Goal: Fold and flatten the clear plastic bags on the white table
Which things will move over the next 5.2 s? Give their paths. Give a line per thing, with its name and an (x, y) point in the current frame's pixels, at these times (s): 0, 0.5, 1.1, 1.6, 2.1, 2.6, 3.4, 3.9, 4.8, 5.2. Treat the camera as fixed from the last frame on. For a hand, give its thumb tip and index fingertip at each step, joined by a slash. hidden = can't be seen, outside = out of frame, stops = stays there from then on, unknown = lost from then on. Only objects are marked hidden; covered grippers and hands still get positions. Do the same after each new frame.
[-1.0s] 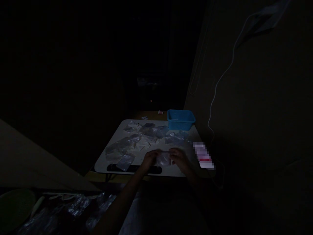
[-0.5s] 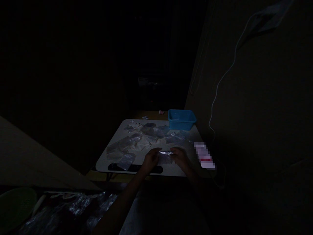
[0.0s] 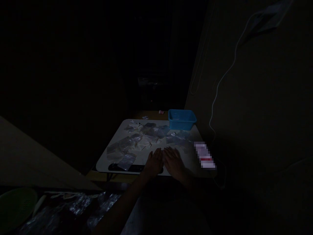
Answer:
left hand: (162, 161)/(163, 152) (163, 160)/(163, 152) (162, 162)/(163, 152) (163, 161)/(164, 151) (163, 161)/(163, 151) (155, 153)/(157, 147) (159, 158)/(158, 152) (162, 162)/(164, 152) (162, 163)/(163, 153) (163, 165)/(163, 153)
right hand: (165, 159)/(162, 151) (166, 161)/(167, 152) (162, 162)/(162, 152) (177, 152)/(173, 147) (169, 156)/(169, 156) (170, 154)/(168, 153) (173, 161)/(169, 155) (165, 162)/(163, 153) (164, 163)/(165, 152) (162, 165)/(161, 154)

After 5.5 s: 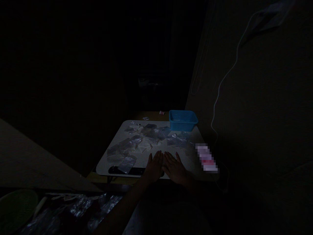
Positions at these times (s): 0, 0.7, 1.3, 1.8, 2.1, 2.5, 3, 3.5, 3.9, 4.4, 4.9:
small clear plastic bag: (163, 160) (164, 159) (165, 160) (165, 160) (167, 162) (169, 167) (168, 170) (170, 169) (171, 167) (171, 162) (173, 166)
left hand: (163, 167)/(164, 155) (163, 166)/(163, 155) (163, 165)/(163, 155) (164, 165)/(164, 154) (169, 183)/(171, 162) (166, 178)/(169, 169) (163, 181)/(166, 165) (165, 173)/(168, 170) (166, 162)/(167, 167) (168, 155)/(167, 160) (167, 161)/(166, 164)
right hand: (163, 167)/(162, 156) (164, 165)/(164, 155) (172, 164)/(167, 154) (171, 166)/(166, 154) (174, 164)/(168, 154) (177, 162)/(172, 154) (175, 174)/(168, 162) (178, 171)/(172, 161) (175, 161)/(173, 160) (173, 153)/(172, 156) (170, 155)/(169, 158)

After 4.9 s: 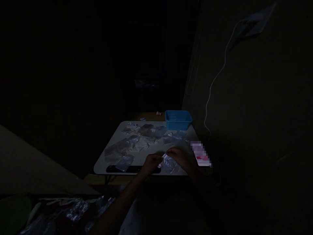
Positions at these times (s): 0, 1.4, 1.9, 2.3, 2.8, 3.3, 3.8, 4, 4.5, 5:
small clear plastic bag: (169, 163) (163, 165) (163, 164) (166, 163) (164, 167) (162, 164) (164, 167) (164, 168) (161, 164) (165, 160)
left hand: (164, 158)/(162, 162) (160, 157)/(157, 161) (163, 159)/(160, 162) (162, 163)/(160, 165) (163, 160)/(161, 165) (160, 157)/(156, 164) (164, 159)/(160, 165) (161, 159)/(161, 161) (157, 154)/(156, 159) (163, 158)/(160, 161)
right hand: (166, 153)/(166, 155) (169, 161)/(170, 164) (163, 160)/(165, 163) (167, 159)/(168, 162) (164, 161)/(166, 164) (166, 162)/(168, 165) (163, 159)/(163, 161) (163, 160)/(163, 162) (169, 156)/(168, 158) (168, 155)/(169, 157)

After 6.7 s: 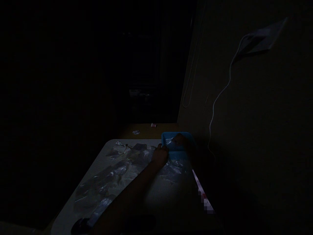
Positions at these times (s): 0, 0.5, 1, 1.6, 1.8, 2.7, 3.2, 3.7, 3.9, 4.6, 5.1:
larger clear plastic bag: (171, 170) (171, 170) (171, 170) (171, 170) (171, 170) (162, 179) (158, 179) (157, 184) (157, 187) (155, 195) (151, 200)
left hand: (167, 153)/(167, 152) (167, 154)/(168, 152) (162, 153)/(163, 142) (149, 192)/(153, 185) (148, 191)/(151, 183) (154, 188)/(157, 180) (155, 189)/(159, 182) (151, 188)/(156, 182) (150, 189)/(155, 178) (147, 184)/(151, 181) (144, 185)/(146, 183)

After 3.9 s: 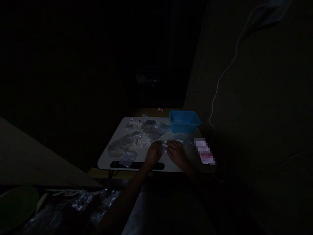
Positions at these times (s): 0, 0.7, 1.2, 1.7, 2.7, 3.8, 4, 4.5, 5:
larger clear plastic bag: (165, 145) (164, 150) (161, 152) (164, 151) (165, 155) (168, 159) stops
left hand: (159, 151)/(163, 143) (157, 147)/(160, 145) (155, 147)/(156, 146) (154, 150)/(154, 149) (167, 169)/(167, 155) (149, 138)/(149, 133) (162, 159)/(163, 155) (165, 166)/(164, 156) (166, 176)/(167, 163)
right hand: (168, 150)/(164, 151) (170, 149)/(166, 148) (168, 150)/(165, 149) (174, 151)/(171, 149) (176, 159)/(167, 154) (175, 164)/(173, 165) (171, 164)/(167, 163) (179, 157)/(177, 153) (174, 160)/(174, 152)

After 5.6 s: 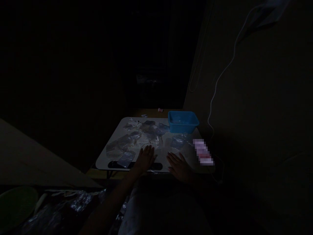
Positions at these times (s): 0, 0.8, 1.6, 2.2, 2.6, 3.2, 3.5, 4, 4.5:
larger clear plastic bag: (163, 158) (163, 158) (171, 158) (172, 158) (172, 157) (168, 157) (167, 157) (170, 158) (171, 159)
left hand: (155, 156)/(155, 149) (155, 161)/(157, 151) (164, 164)/(166, 155) (167, 167)/(169, 157) (168, 165)/(169, 158) (165, 158)/(166, 148) (162, 159)/(166, 149) (167, 163)/(170, 155) (166, 161)/(169, 155)
right hand: (169, 168)/(166, 158) (170, 167)/(166, 157) (182, 154)/(182, 148) (178, 154)/(183, 143) (178, 153)/(184, 140) (172, 160)/(177, 142) (172, 159)/(176, 142) (178, 159)/(170, 153) (180, 163)/(171, 162)

